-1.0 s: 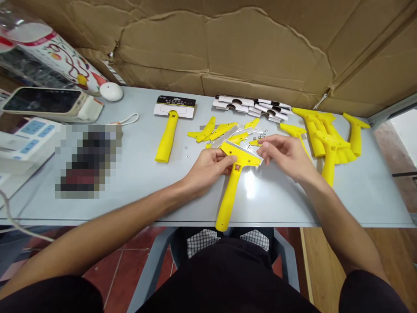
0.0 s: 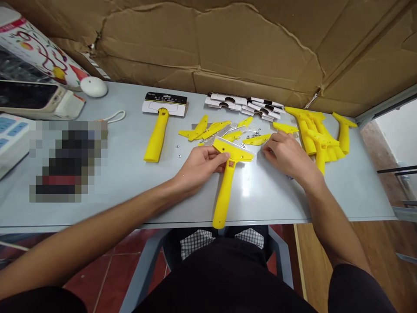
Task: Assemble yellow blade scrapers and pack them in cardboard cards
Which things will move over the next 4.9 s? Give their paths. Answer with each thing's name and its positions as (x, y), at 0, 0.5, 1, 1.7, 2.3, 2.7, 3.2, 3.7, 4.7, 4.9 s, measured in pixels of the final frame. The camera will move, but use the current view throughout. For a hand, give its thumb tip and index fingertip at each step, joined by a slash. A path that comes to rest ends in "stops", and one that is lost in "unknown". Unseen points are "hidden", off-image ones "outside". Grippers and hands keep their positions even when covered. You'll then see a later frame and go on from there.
yellow blade scraper: (227, 180) (229, 188) (228, 189) (229, 170) (230, 176) (228, 177) stops
left hand: (237, 155)/(234, 156) (243, 165)/(239, 168) (243, 167)/(238, 169) (229, 142)/(229, 145) (234, 152)/(234, 151) (234, 152)/(233, 151) stops
right hand: (267, 148)/(267, 156) (238, 157)/(237, 162) (236, 156)/(235, 159) (244, 145)/(248, 138) (239, 153)/(243, 148) (243, 148)/(245, 148) (272, 144)/(266, 146) (269, 143)/(266, 148) (223, 144)/(220, 141) (224, 148)/(220, 144)

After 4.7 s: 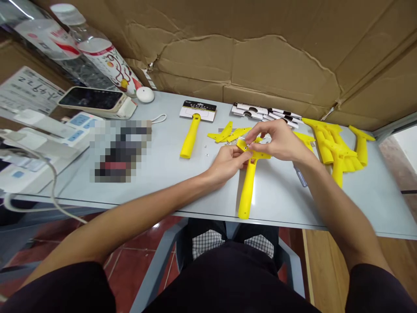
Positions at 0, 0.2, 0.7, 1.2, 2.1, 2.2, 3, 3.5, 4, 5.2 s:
left hand: (255, 152)/(255, 155) (256, 155)/(255, 156) (255, 154)/(255, 157) (256, 155)/(256, 156) (259, 158)/(257, 158) (259, 157)/(255, 156) (256, 161)/(253, 164) (260, 157)/(256, 156) (263, 154)/(257, 152) (263, 156)/(256, 157)
right hand: (249, 146)/(247, 143) (249, 150)/(246, 146) (249, 149)/(245, 148) (250, 150)/(247, 145) (256, 150)/(254, 154) (256, 148)/(255, 152) (252, 153)/(253, 156) (258, 147)/(258, 151) (264, 151)/(265, 154) (265, 150)/(265, 153)

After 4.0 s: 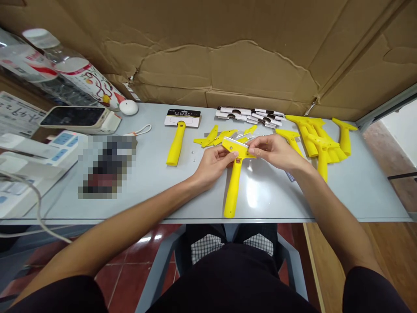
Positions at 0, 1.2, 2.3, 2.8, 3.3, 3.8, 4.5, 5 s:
left hand: (245, 154)/(241, 153) (246, 157)/(241, 157) (243, 149)/(236, 145) (246, 164)/(242, 142) (243, 163)/(244, 142) (245, 160)/(244, 157) (247, 167)/(243, 165) (247, 168)/(243, 168)
right hand: (246, 151)/(248, 154) (246, 150)/(247, 153) (248, 150)/(247, 152) (252, 148)/(250, 149) (257, 141)/(255, 143) (260, 139)/(264, 141) (263, 148)/(255, 146) (266, 150)/(253, 152)

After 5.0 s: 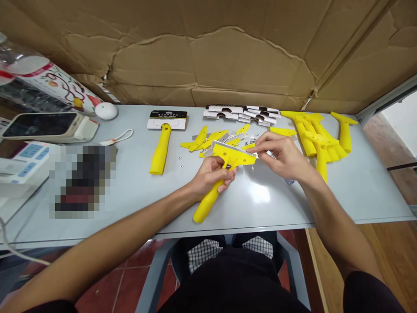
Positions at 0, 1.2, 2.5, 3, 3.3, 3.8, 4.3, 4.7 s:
purple-handled screwdriver: (289, 180) (289, 180) hidden (281, 164) (280, 166) (264, 137) (262, 159) (259, 159)
left hand: (238, 174)/(235, 174) (239, 167)/(230, 173) (241, 172)/(232, 174) (238, 169)/(229, 171) (236, 167)/(227, 167) (228, 159)/(222, 164) (232, 164)/(223, 170) (234, 168)/(226, 170)
right hand: (259, 153)/(245, 156) (256, 150)/(265, 149) (240, 158)/(244, 153) (274, 164)/(273, 157) (276, 164)/(273, 158) (265, 137)/(261, 135) (263, 159)/(253, 162) (261, 162)/(251, 166)

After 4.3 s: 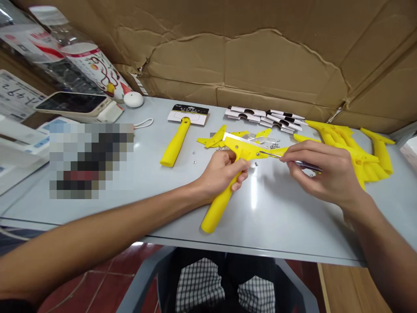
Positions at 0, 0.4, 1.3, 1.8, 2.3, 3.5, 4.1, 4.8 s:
purple-handled screwdriver: (295, 162) (290, 162) (295, 151) (294, 151) (294, 151) (294, 154) (296, 151) (293, 154)
right hand: (290, 164)/(280, 166) (288, 168)/(276, 171) (290, 153)/(296, 153) (292, 155)/(295, 139) (303, 149)/(300, 139) (310, 148)/(309, 155) (304, 148)/(297, 146) (298, 156)/(294, 146)

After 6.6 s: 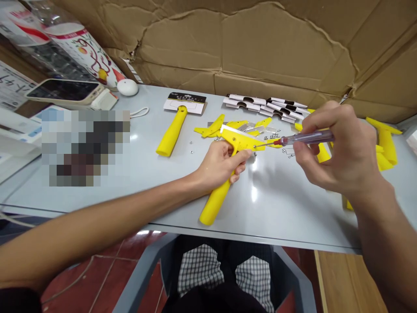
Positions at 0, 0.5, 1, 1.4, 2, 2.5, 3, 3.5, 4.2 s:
purple-handled screwdriver: (295, 139) (297, 142) (298, 143) (298, 144) (297, 145) (297, 148) (295, 136) stops
right hand: (293, 146)/(302, 141) (290, 142)/(301, 140) (293, 140)/(307, 141) (288, 143)/(308, 142) (296, 134)/(312, 150) (284, 145)/(301, 145) (289, 139)/(302, 132) (303, 142)/(293, 125) (307, 134)/(299, 125)

